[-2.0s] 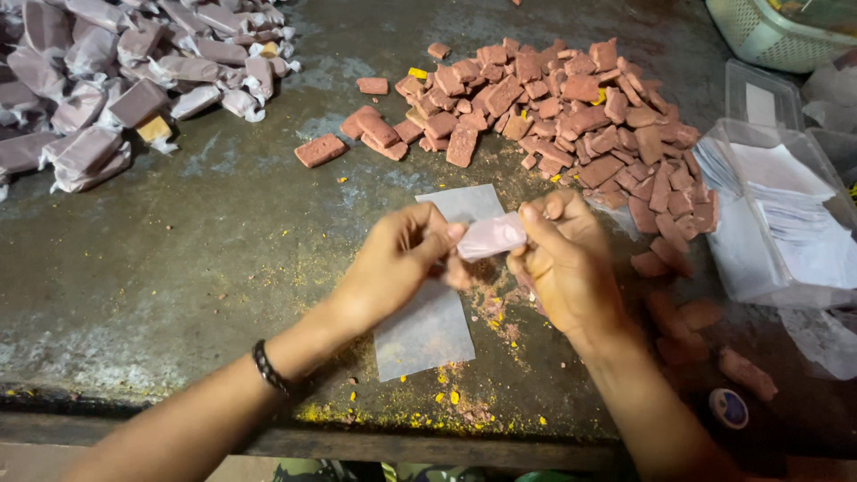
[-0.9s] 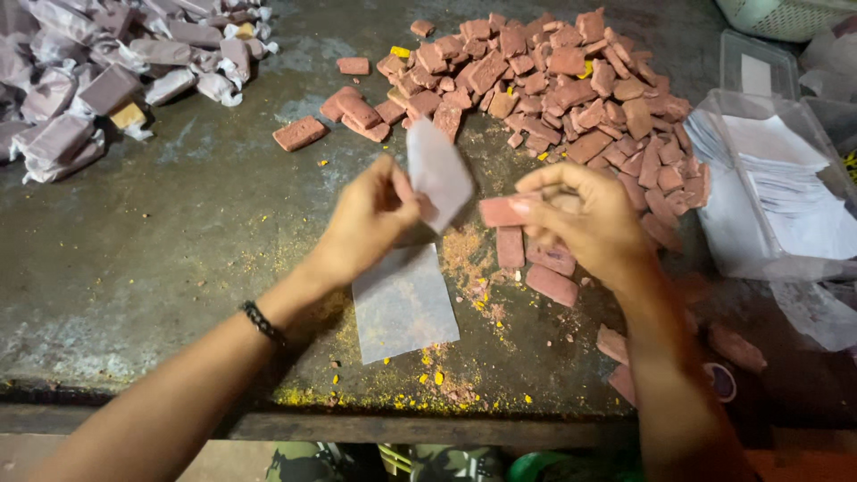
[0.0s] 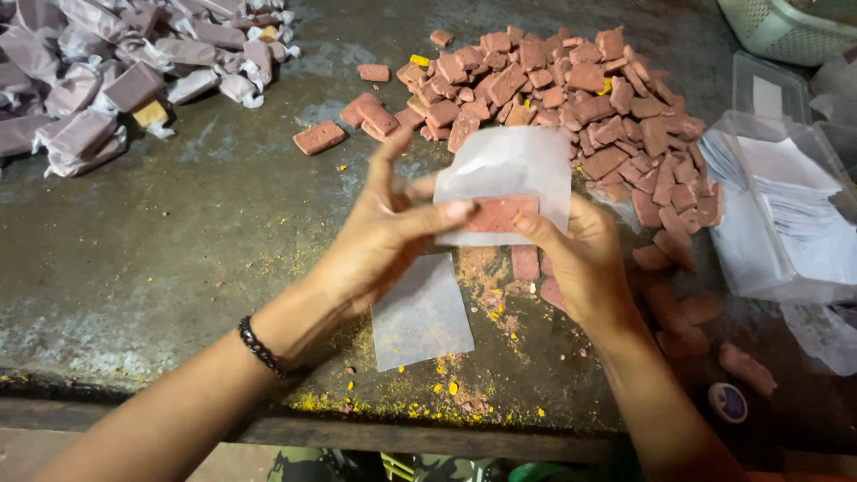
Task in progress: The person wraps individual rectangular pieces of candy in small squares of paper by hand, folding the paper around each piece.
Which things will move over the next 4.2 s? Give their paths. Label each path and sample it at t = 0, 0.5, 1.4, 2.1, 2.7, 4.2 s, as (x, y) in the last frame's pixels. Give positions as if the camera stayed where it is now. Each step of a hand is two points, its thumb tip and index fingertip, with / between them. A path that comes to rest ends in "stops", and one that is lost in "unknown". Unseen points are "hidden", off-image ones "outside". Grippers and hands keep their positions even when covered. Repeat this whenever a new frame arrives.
translucent paper square: (505, 182) (491, 208) (504, 217) (478, 215) (494, 241) hidden
pink rectangular candy: (501, 213) (490, 219) (500, 224) (483, 225) (490, 248) hidden
left hand: (460, 216)/(428, 139) (481, 217)/(475, 195) (447, 204)/(435, 156) (474, 227)/(464, 230) (493, 257)/(489, 235) (427, 279)/(412, 237)
right hand: (517, 220)/(511, 206) (500, 231)/(500, 224) (507, 225)/(511, 212) (501, 235)/(504, 198) (504, 239)/(505, 227) (509, 250)/(524, 223)

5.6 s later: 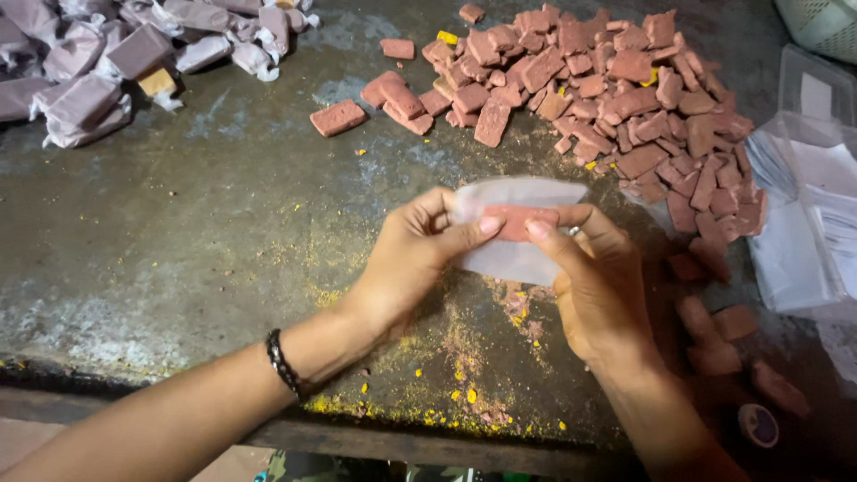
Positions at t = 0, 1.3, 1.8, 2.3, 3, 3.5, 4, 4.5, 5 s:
translucent paper square: (516, 228) (540, 219) (513, 219) (512, 246) (536, 226) (538, 254) hidden hidden hidden
pink rectangular candy: (520, 224) (537, 216) (522, 229) (516, 247) (537, 226) (539, 254) hidden hidden hidden
stack of white paper squares: (828, 190) (828, 190) (828, 190) (828, 190) (828, 190) (828, 190) (828, 190) (837, 189) outside
left hand: (495, 222)/(479, 221) (482, 199)/(471, 203) (510, 229)/(491, 219) (510, 244)/(520, 232) (507, 255)/(527, 212) (534, 290)/(502, 277) (344, 120)/(356, 93) (261, 34)/(313, 44) (281, 36)/(323, 61)
right hand: (538, 227)/(546, 229) (549, 220)/(555, 215) (531, 235)/(501, 217) (538, 240)/(535, 231) (566, 211)/(580, 213) (552, 221)/(578, 218) (650, 174)/(666, 156) (815, 203)/(814, 164) outside

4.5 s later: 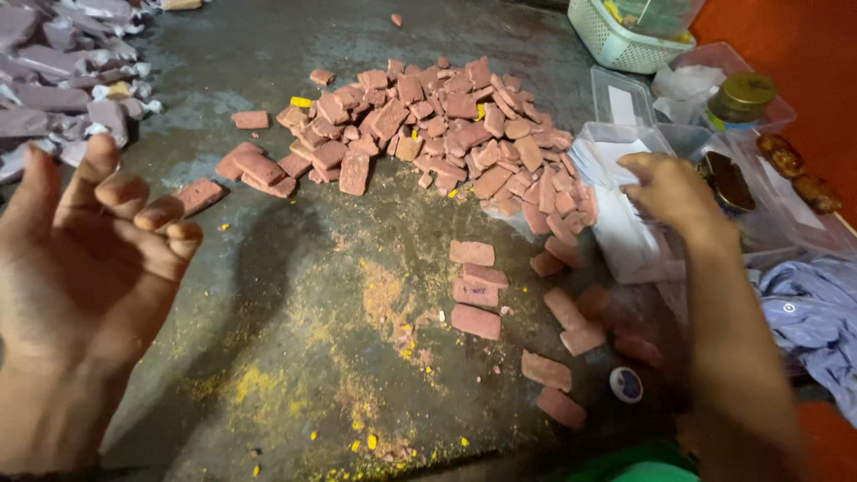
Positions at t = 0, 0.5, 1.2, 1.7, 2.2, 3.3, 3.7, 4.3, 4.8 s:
stack of white paper squares: (640, 177) (645, 138) (386, 284) (349, 353) (341, 363) (345, 359) (336, 366) (339, 376) (336, 391)
left hand: (36, 151)/(104, 150) (62, 148)/(121, 162) (270, 274)/(289, 221) (309, 310)/(312, 295) (313, 268)/(295, 280) (329, 270)/(321, 293) (323, 262)/(313, 278) (332, 267)/(308, 302) (341, 289)/(328, 288)
right hand: (628, 191)/(620, 160) (659, 142)/(689, 154) (457, 251)/(442, 227) (383, 326)/(377, 279) (394, 265)/(386, 259) (391, 307)/(413, 311) (393, 291)/(404, 304) (387, 301)/(415, 313) (385, 302)/(419, 315)

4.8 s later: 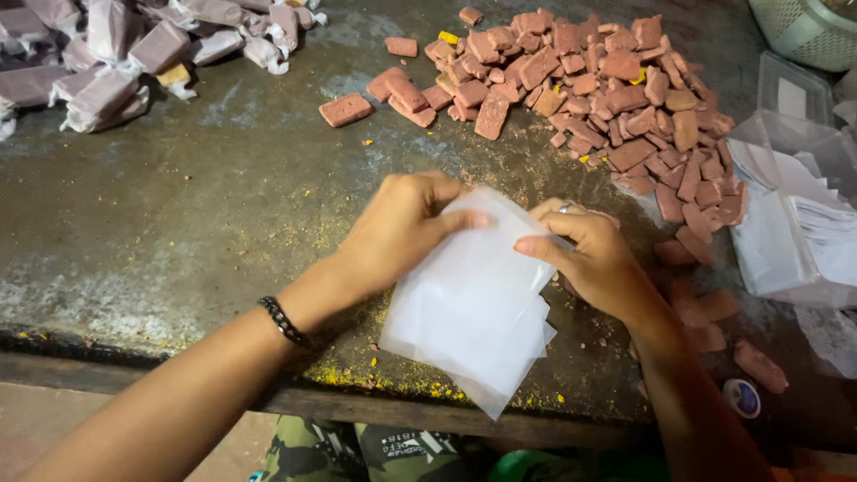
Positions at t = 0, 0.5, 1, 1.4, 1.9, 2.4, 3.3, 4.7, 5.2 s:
translucent paper square: (475, 261) (479, 261) (482, 208) (501, 214) (513, 216) (527, 221) (523, 215) (520, 214) (527, 224)
pink rectangular candy: hidden hidden (582, 283) (573, 252) (517, 228) (520, 222) (518, 217) (515, 223) (522, 225)
left hand: (486, 219)/(469, 217) (495, 230)/(488, 213) (463, 180)/(467, 202) (475, 183)/(477, 217) (507, 224)/(515, 195) (506, 217)/(515, 198) (499, 211)/(477, 138) (508, 220)/(480, 154) (513, 241)/(522, 219)
right hand: (519, 244)/(545, 266) (517, 238)/(545, 267) (592, 303)/(597, 269) (596, 256)/(595, 247) (540, 234)/(558, 190) (553, 233)/(540, 221) (549, 235)/(540, 209) (526, 235)/(555, 152) (546, 237)/(554, 222)

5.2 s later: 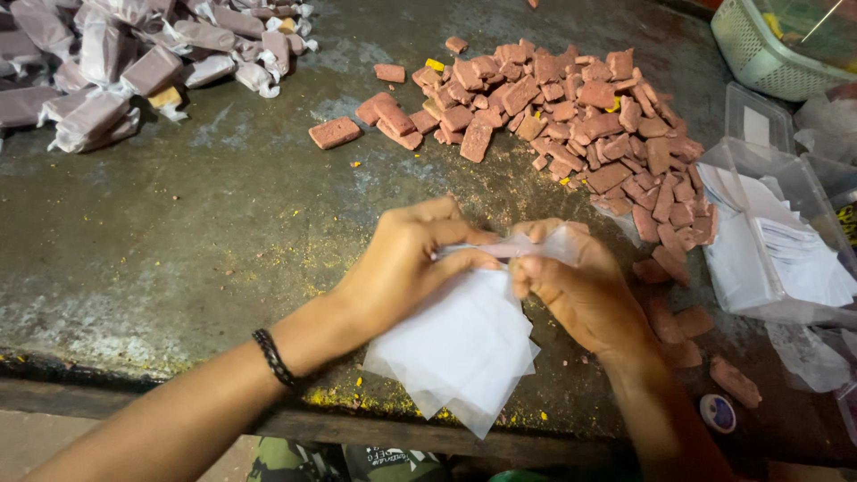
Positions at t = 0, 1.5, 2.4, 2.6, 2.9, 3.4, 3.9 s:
translucent paper square: hidden hidden (469, 242) (500, 247) (500, 242) (505, 250) (504, 253)
pink rectangular candy: hidden (555, 268) (495, 257) (498, 249) (498, 248) (497, 256) (498, 259)
left hand: (494, 265)/(503, 243) (416, 267)/(414, 255) (484, 253)/(475, 211) (481, 240)/(472, 204) (488, 248)/(473, 204) (493, 265)/(483, 203) (494, 267)/(489, 199)
right hand: (527, 260)/(535, 246) (569, 273)/(572, 246) (513, 266)/(546, 187) (600, 251)/(584, 208) (506, 257)/(506, 236) (490, 262)/(497, 251) (502, 255)/(502, 249)

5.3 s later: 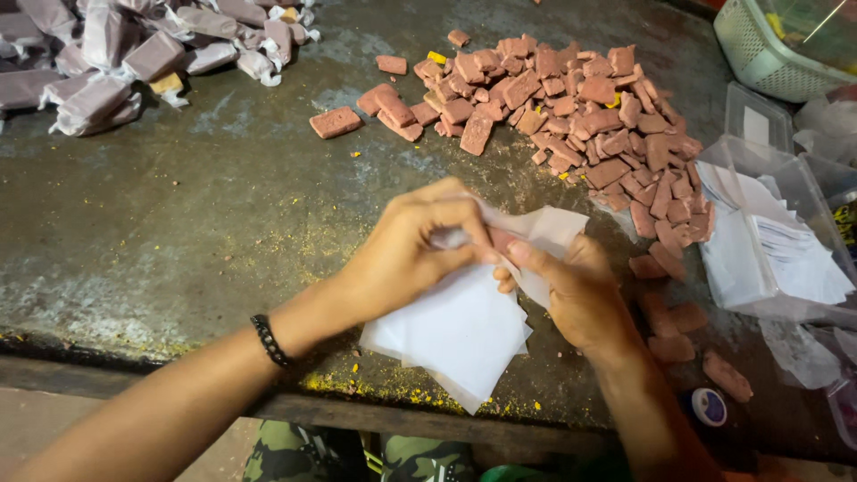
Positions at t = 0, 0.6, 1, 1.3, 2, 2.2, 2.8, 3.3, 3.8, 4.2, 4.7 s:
translucent paper square: (516, 245) (505, 232) (495, 246) (504, 245) (509, 237) (523, 249) hidden hidden hidden hidden hidden
pink rectangular candy: (505, 242) (499, 238) (495, 248) (504, 245) (509, 237) (523, 249) hidden hidden hidden hidden hidden
translucent paper square: hidden hidden hidden hidden hidden hidden hidden (471, 254) (472, 248) (497, 223) (496, 236)
pink rectangular candy: hidden hidden hidden hidden hidden hidden (564, 243) (552, 219) (500, 246) (511, 241) (498, 237)
left hand: (495, 254)/(489, 254) (493, 239)/(481, 210) (479, 246)/(498, 233) (494, 260)/(501, 237) (483, 225)/(475, 245) (501, 255)/(476, 266) (448, 279)/(439, 252) (449, 223)/(440, 213) (454, 207)/(462, 201) (483, 249)/(471, 178) (483, 241)/(487, 195)
right hand: (517, 250)/(506, 227) (504, 254)/(543, 182) (515, 248)/(518, 225) (532, 248)/(533, 241) (551, 232)/(558, 235) (551, 232)/(567, 233) (573, 240)/(590, 213) (564, 237)/(576, 197) (522, 253)/(548, 186) (527, 234)/(548, 189) (509, 232)/(503, 237)

